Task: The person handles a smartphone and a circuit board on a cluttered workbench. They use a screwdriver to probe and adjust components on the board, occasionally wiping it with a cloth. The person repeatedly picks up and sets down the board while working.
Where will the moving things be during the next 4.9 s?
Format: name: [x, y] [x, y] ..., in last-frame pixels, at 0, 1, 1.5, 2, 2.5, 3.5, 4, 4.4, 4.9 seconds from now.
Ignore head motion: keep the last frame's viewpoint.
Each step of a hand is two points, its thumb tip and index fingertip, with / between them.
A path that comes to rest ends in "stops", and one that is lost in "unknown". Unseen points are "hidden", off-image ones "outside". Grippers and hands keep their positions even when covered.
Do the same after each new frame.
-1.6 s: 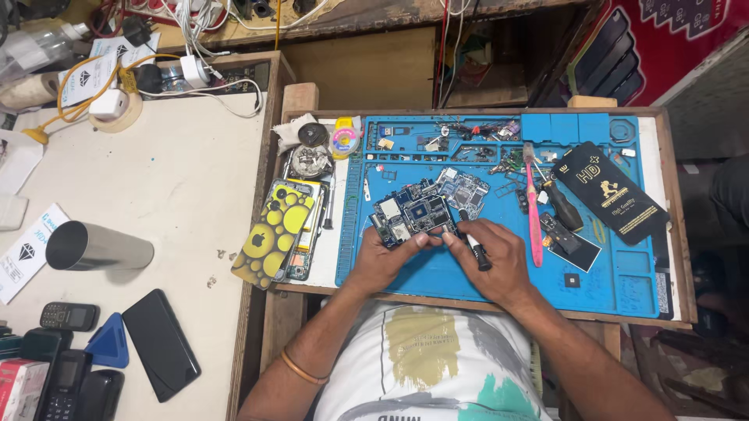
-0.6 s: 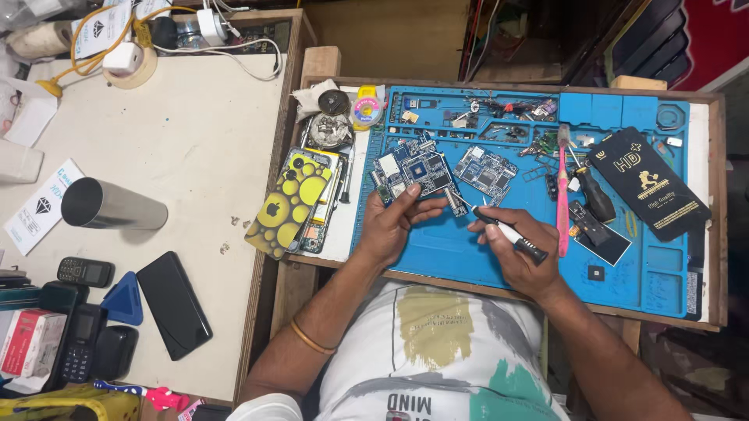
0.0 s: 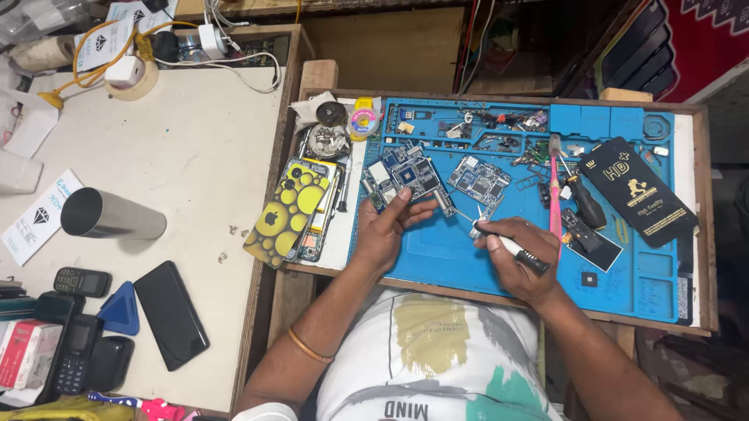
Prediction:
large blue L-shaped circuit board: [404, 175] [428, 195] [440, 186] [440, 187] [438, 188] [433, 190] [436, 192] stops
black and white precision screwdriver: [506, 243] [497, 231] [518, 225] [518, 226] [518, 225] [507, 222] [502, 226] stops
left hand: [406, 191]/[416, 185] [413, 193]/[413, 172] [443, 223]/[406, 158] [446, 225]/[408, 160] [446, 225]/[411, 164] [445, 225]/[404, 173] [443, 226]/[408, 171] [443, 225]/[409, 168] [441, 224]/[404, 165]
right hand: [491, 236]/[483, 224] [475, 225]/[473, 223] [493, 214]/[485, 217] [492, 216]/[483, 221] [492, 216]/[483, 221] [481, 220]/[489, 207] [474, 223]/[486, 211] stops

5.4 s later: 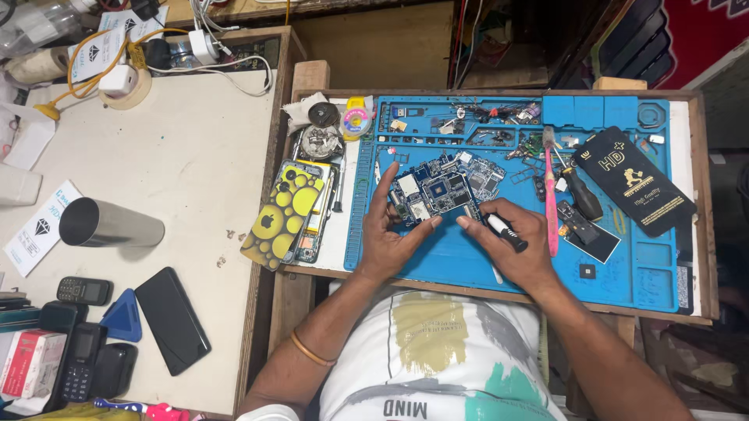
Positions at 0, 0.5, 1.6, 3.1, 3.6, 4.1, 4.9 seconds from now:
large blue L-shaped circuit board: [432, 189] [430, 189] [401, 180] stops
black and white precision screwdriver: [497, 225] [496, 225] [500, 233] [479, 244] stops
left hand: [436, 221]/[394, 163] [434, 219]/[390, 159] [402, 195]/[411, 186] [401, 193]/[411, 186] [402, 194]/[412, 186] [398, 191]/[405, 183] [404, 194]/[412, 187]
right hand: [463, 225]/[476, 217] [466, 223]/[473, 219] [489, 229]/[480, 212] [464, 240]/[456, 218] stops

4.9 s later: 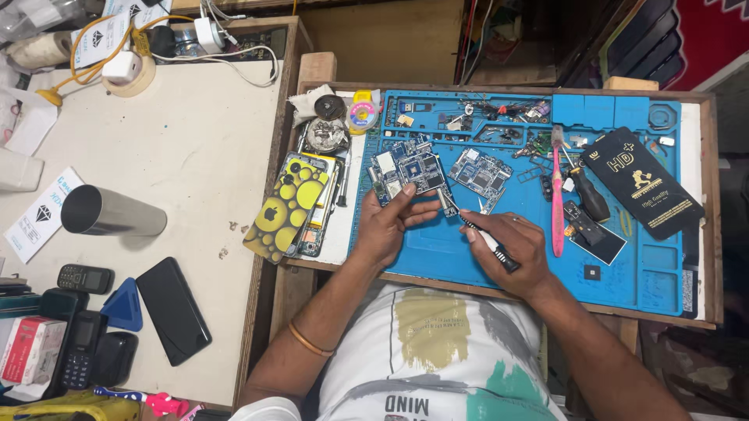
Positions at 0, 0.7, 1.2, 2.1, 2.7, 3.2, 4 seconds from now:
large blue L-shaped circuit board: [407, 170] [424, 180] [441, 203] [431, 192] [431, 193] [424, 188] [449, 200]
black and white precision screwdriver: [486, 237] [503, 234] [488, 235] [514, 220] [511, 223] [533, 211] [473, 245]
left hand: [410, 186]/[418, 179] [425, 199]/[435, 189] [441, 216]/[446, 202] [425, 200]/[423, 174] [417, 192]/[424, 178] [410, 190]/[416, 174] [412, 191]/[443, 198]
right hand: [471, 234]/[465, 212] [491, 228]/[488, 209] [475, 233]/[475, 211] [502, 213]/[499, 196] [495, 220]/[491, 200] [513, 205]/[510, 188] [460, 246]/[458, 223]

